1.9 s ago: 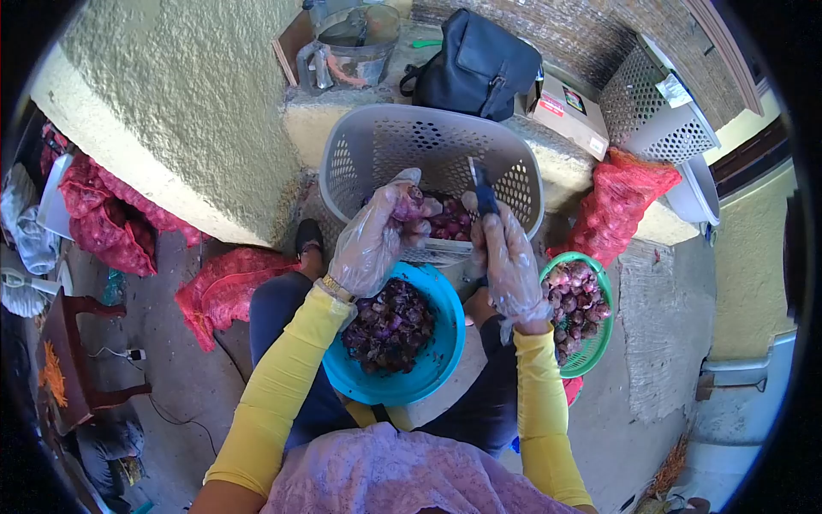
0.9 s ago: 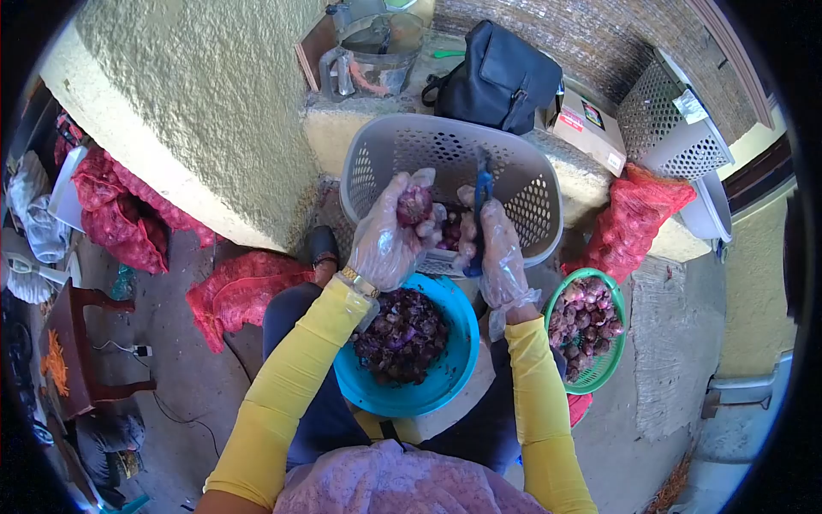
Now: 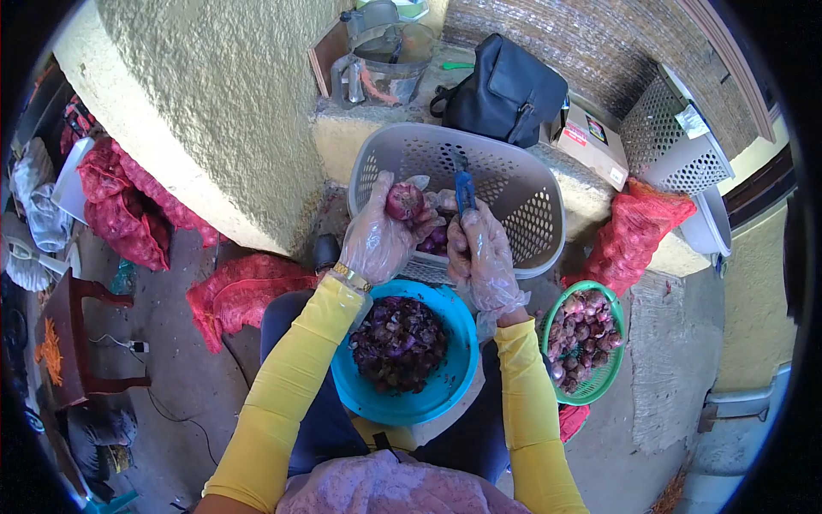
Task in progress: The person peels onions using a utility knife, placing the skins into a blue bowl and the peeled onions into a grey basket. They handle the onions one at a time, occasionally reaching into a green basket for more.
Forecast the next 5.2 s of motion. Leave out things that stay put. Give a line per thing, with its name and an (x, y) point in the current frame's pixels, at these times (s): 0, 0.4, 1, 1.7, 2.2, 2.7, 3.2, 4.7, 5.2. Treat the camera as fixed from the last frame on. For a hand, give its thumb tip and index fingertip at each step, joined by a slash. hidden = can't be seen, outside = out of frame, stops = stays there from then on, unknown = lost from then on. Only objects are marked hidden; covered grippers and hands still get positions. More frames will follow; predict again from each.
red onion: (405, 202) (412, 202) (408, 206) (419, 214) (438, 232) (440, 251) (436, 268) (442, 242) (445, 244)
blue utility knife: (465, 190) (486, 205) (473, 198) (479, 220) (474, 235) (474, 247) (469, 258) (466, 248) (466, 249)
left hand: (383, 176)/(418, 186) (392, 175)/(430, 184) (388, 175)/(427, 191) (402, 180)/(439, 199) (427, 200)/(451, 220) (445, 207)/(454, 233) (459, 233)/(464, 252) (429, 211)/(448, 231) (439, 211)/(456, 234)
right hand: (470, 209)/(446, 204) (478, 211)/(469, 190) (471, 226)/(470, 190) (456, 229)/(460, 226) (438, 255)/(470, 236) (444, 277)/(474, 248) (441, 291)/(473, 257) (440, 256)/(462, 256) (444, 260)/(469, 252)

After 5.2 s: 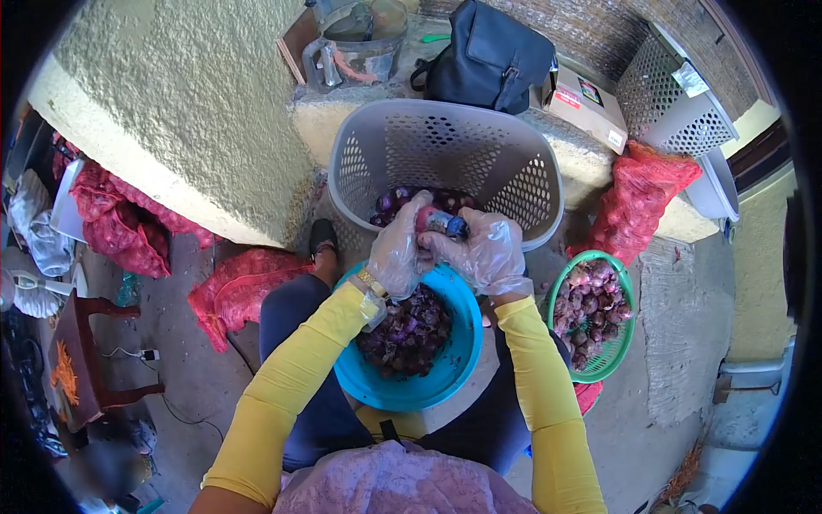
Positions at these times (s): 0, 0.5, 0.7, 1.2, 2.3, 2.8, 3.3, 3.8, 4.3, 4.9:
red onion: (426, 222) (427, 224) (424, 220) (426, 211) (419, 210) (426, 218) (414, 214) (422, 219) (414, 212) (395, 197)
blue utility knife: (451, 225) (458, 225) (452, 224) (456, 219) (443, 221) (453, 224) (441, 224) (450, 221) (442, 223) (451, 257)
left hand: (416, 187)/(438, 210) (424, 183)/(446, 209) (413, 177)/(434, 201) (410, 169)/(447, 200) (396, 181)/(427, 189) (413, 185)/(443, 208) (408, 203)/(423, 201) (416, 193)/(429, 209) (395, 187)/(427, 197) (373, 167)/(413, 174)
right hand: (426, 239)/(455, 228) (433, 237)/(446, 226) (427, 236)/(447, 221) (428, 229)/(437, 223) (419, 222)/(427, 233) (420, 239)/(434, 214) (413, 227)/(423, 223) (415, 240)/(438, 213) (418, 224)/(428, 233) (431, 290)/(447, 256)

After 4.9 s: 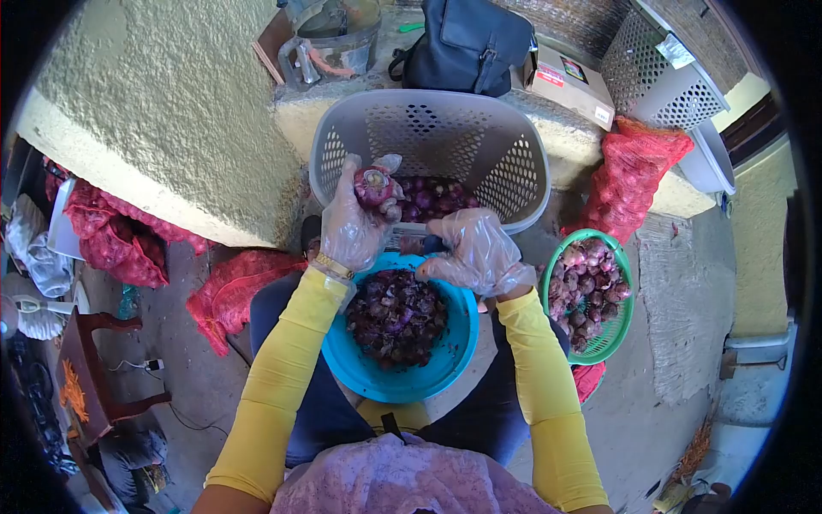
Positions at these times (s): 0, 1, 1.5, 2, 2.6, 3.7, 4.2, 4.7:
red onion: (372, 188) (401, 197) (400, 189) (399, 183) (417, 210) (409, 222) stops
blue utility knife: (430, 243) (442, 193) (452, 184) (449, 174) (446, 195) (471, 219) (458, 247) (440, 250)
left hand: (347, 159)/(389, 163) (383, 169)/(417, 179) (382, 167)/(414, 162) (378, 167)/(399, 149) (421, 220)/(426, 188) (408, 238)/(414, 207) (418, 240)/(419, 210) (418, 240)/(420, 211)
right hand: (412, 278)/(428, 242) (413, 218)/(440, 205) (419, 202)/(446, 195) (445, 192)/(434, 169) (439, 197)/(426, 191) (459, 228)/(450, 213) (455, 276)/(467, 243) (441, 276)/(458, 240)

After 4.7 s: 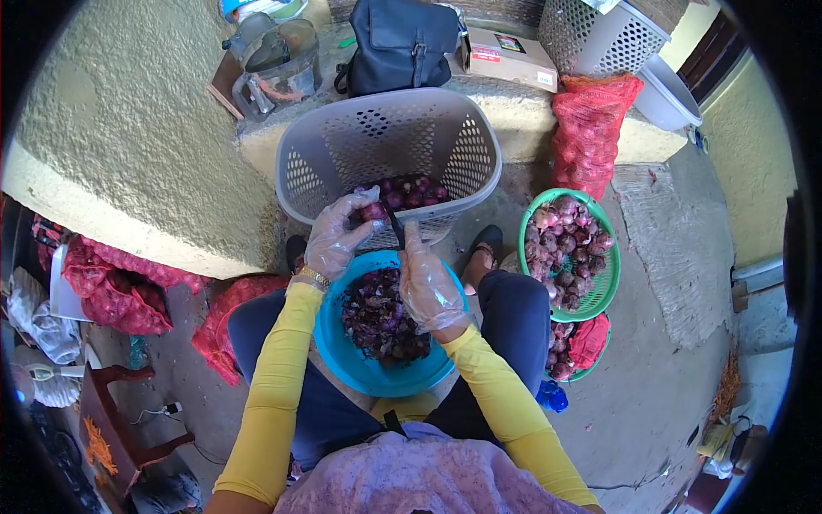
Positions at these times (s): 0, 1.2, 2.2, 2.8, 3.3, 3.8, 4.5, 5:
right hand: (405, 255)/(411, 218) (400, 270)/(406, 220) (386, 277)/(403, 229) stops

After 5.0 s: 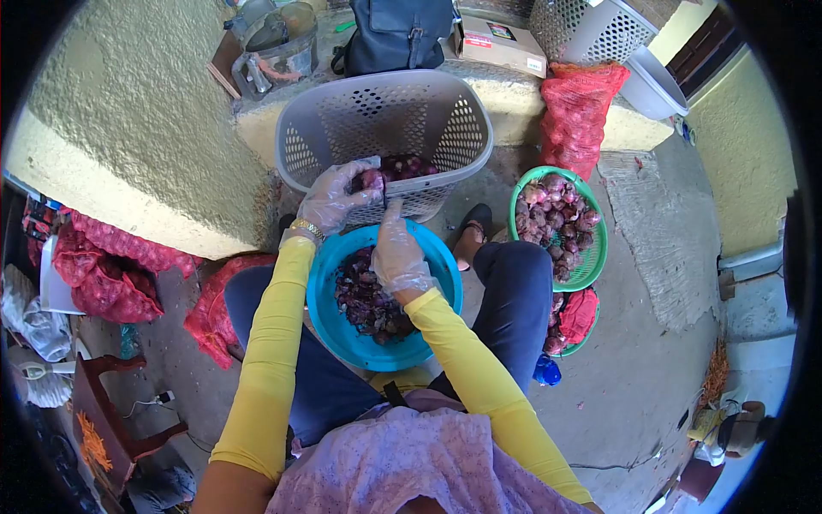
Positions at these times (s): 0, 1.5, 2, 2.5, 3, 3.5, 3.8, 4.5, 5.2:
red onion: (371, 181) (351, 171) (341, 154) (331, 132) (327, 133) (343, 137) (355, 141) (360, 146) (361, 151)
blue utility knife: (385, 200) (410, 195) (413, 184) (384, 106) (386, 108) (388, 140) (395, 142) (394, 147) (395, 150)
left hand: (375, 196)/(373, 170) (348, 186)/(354, 151) (325, 148)/(340, 128) (306, 126)/(333, 113) (298, 121)/(338, 113) (314, 125)/(345, 115) (328, 129)/(362, 123) (334, 130)/(368, 127) (337, 133)/(364, 128)
right hand: (383, 246)/(400, 201) (385, 225)/(398, 205) (420, 187)/(403, 189) (393, 120)/(375, 130) (394, 122)/(376, 119) (363, 150)/(382, 150) (364, 156)/(394, 155) (366, 157)/(393, 156) (370, 155)/(387, 161)

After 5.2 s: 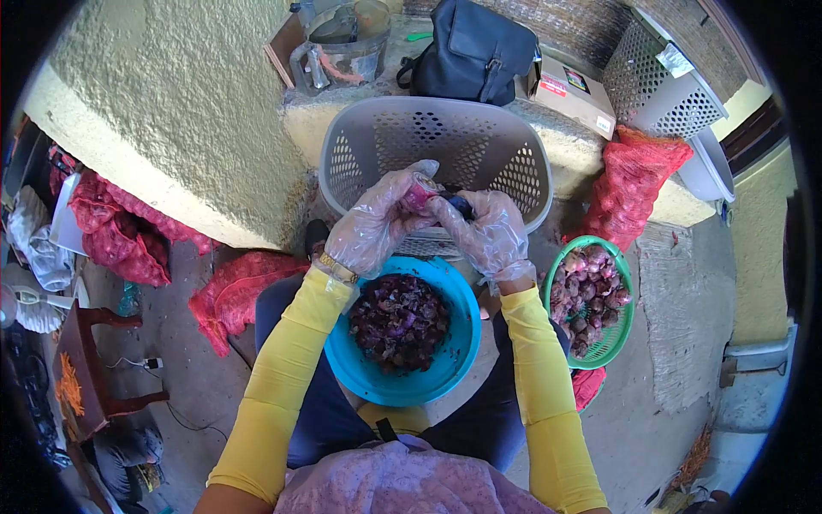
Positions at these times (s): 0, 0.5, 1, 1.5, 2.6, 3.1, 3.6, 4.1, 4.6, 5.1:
red onion: (419, 195) (414, 189) (426, 197) (425, 197) (402, 190) (414, 200) (420, 203) (405, 195) stops
blue utility knife: (457, 206) (436, 227) (462, 206) (452, 219) (440, 244) (461, 206) (458, 218) (428, 247) (424, 250) (439, 232)
left hand: (397, 171)/(427, 168) (392, 170)/(418, 164) (409, 183)/(429, 168) (408, 187)/(421, 168) (384, 174)/(407, 162) (405, 192)/(422, 173) (414, 200)/(430, 180) (386, 172)/(414, 165) stops
right hand: (430, 208)/(445, 213) (410, 237)/(430, 226) (431, 215)/(463, 213) (422, 224)/(437, 213) (414, 270)/(441, 240) (425, 236)/(454, 213) (426, 230)/(445, 215) (408, 270)/(438, 248) (419, 257)/(430, 242) (412, 263)/(433, 233)

